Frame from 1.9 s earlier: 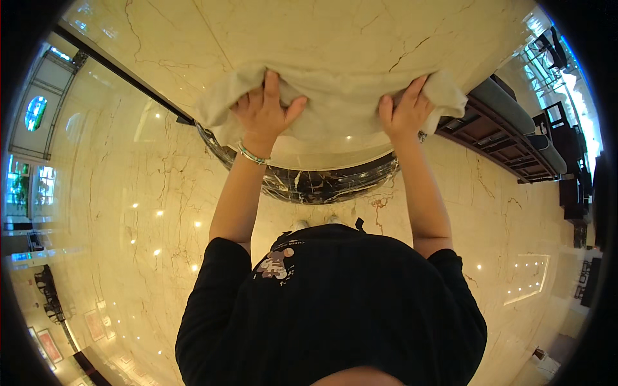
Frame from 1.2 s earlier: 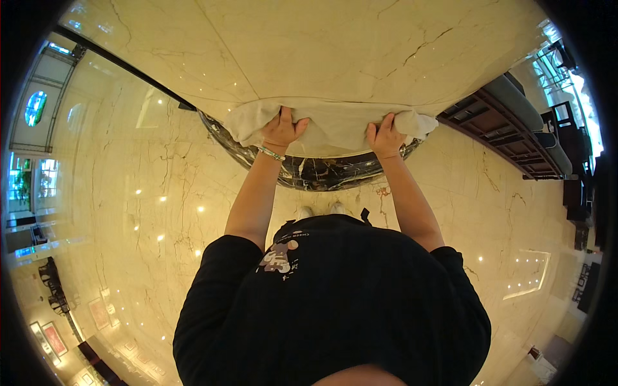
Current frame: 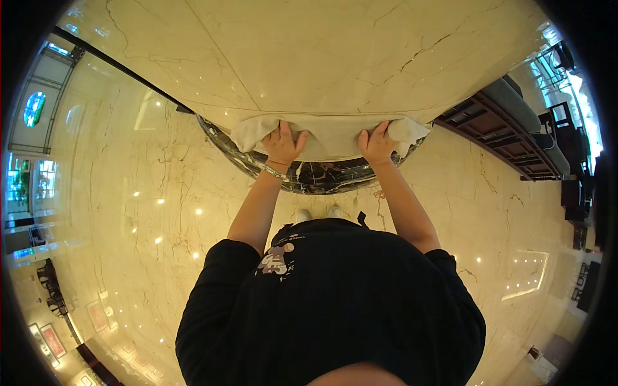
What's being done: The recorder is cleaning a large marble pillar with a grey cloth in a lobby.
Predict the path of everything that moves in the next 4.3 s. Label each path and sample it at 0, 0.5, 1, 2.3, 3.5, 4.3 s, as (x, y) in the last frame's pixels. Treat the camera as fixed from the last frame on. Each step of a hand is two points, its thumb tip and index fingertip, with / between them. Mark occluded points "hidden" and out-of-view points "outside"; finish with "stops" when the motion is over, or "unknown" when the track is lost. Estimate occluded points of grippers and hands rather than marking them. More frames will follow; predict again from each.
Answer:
grey cloth: (333, 135) (337, 105) (334, 143) (341, 157) (336, 136) (336, 138)
left hand: (309, 132)/(280, 113) (312, 101)/(266, 73) (306, 146)/(286, 130) (293, 144)/(297, 138) (308, 140)/(303, 121) (312, 137)/(308, 121)
right hand: (360, 130)/(382, 114) (378, 102)/(416, 82) (361, 137)/(376, 122) (384, 135)/(382, 126) (361, 130)/(375, 112) (356, 134)/(373, 117)

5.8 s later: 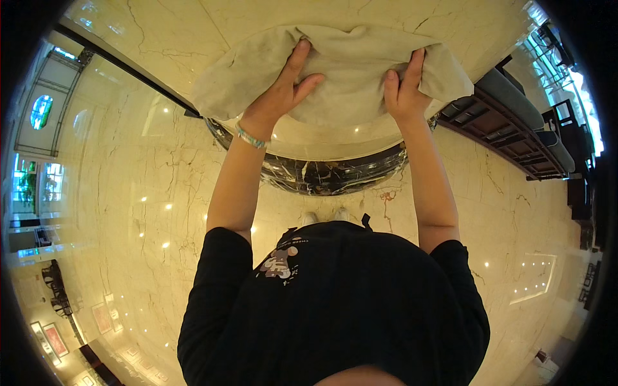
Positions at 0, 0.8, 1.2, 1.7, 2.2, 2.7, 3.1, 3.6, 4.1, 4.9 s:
grey cloth: (343, 75) (343, 115) (343, 98) (341, 133) (346, 91) (345, 135) (346, 125) (344, 111) (336, 135) (335, 148)
left hand: (322, 81)/(302, 43) (312, 123)/(303, 98) (320, 99)/(304, 70) (313, 135)/(306, 116) (311, 85)/(303, 60) (315, 137)/(309, 121) (319, 127)/(312, 102) (324, 108)/(306, 87) (323, 134)/(310, 120) (315, 145)/(308, 136)
right hand: (386, 74)/(411, 49) (369, 116)/(383, 95) (366, 99)/(391, 79) (368, 137)/(371, 118) (383, 96)/(402, 69) (369, 132)/(378, 115) (376, 122)/(390, 101) (368, 114)/(401, 96) (352, 137)/(368, 126) (355, 147)/(365, 138)

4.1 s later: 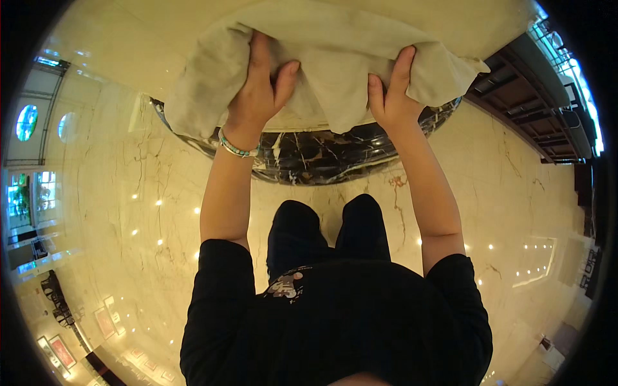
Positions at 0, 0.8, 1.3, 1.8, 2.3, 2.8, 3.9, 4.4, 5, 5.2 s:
grey cloth: (330, 64) (331, 106) (329, 80) (326, 107) (327, 113) (333, 82) (336, 109) (348, 60) (334, 119) (363, 82)
left hand: (302, 62)/(264, 28) (293, 103)/(276, 83) (298, 57)/(279, 17) (308, 111)/(280, 86) (310, 124)/(289, 93) (303, 47)/outside (321, 119)/(305, 87) (321, 56)/outside (305, 130)/(286, 107) (307, 98)/(294, 57)
right hand: (367, 75)/(401, 46) (367, 103)/(388, 83) (376, 56)/(434, 26) (350, 108)/(379, 87) (350, 113)/(374, 91) (397, 48)/(460, 19) (362, 109)/(385, 75) (390, 45)/(459, 9) (364, 127)/(388, 93) (403, 86)/(432, 44)

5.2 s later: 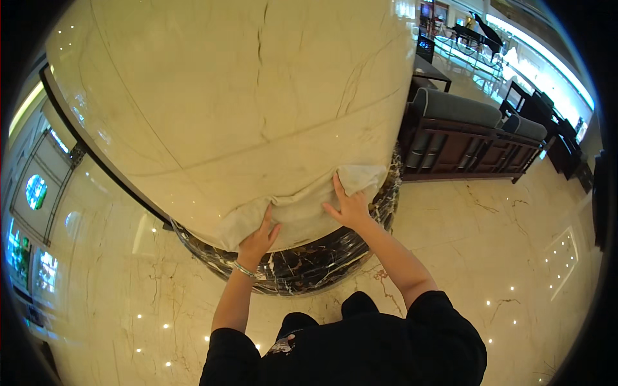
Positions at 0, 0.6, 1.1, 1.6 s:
grey cloth: (303, 211) (330, 59) outside outside
left hand: (278, 226)/(268, 206) (295, 82)/(277, 29) unknown
right hand: (325, 206)/(334, 175) (369, 52)/(381, 20) outside outside

